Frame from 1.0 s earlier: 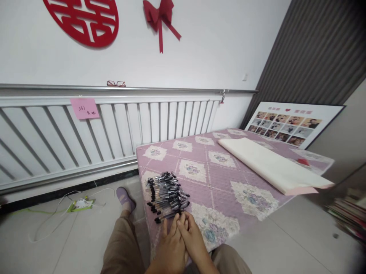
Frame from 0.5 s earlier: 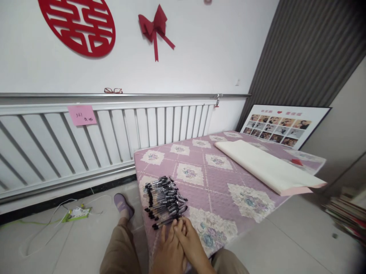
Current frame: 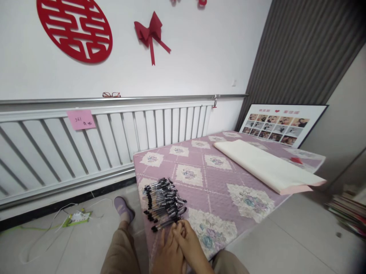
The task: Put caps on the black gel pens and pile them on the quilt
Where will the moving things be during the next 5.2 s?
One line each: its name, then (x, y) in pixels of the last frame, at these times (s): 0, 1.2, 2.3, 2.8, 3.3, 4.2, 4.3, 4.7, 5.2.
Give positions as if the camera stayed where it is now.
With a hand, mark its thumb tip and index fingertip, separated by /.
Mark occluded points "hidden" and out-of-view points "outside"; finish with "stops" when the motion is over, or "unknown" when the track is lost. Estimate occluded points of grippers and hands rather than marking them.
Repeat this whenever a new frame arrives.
black gel pen: (166, 223) hidden (175, 223) stops
left hand: (180, 251)/(187, 230) (168, 181)/(172, 191) (172, 225)/(172, 225) (172, 226)/(174, 226) (173, 228)/(175, 228) (172, 229)/(176, 225) (172, 229)/(177, 224) (172, 229)/(176, 221) (173, 228)/(174, 227)
right hand: (175, 230)/(176, 224) (204, 184)/(199, 197) (184, 223)/(180, 222) (184, 225)/(181, 223) (184, 225)/(182, 227) (182, 224)/(181, 225) (182, 225)/(181, 225) (182, 224)/(182, 228) (184, 220)/(183, 219)

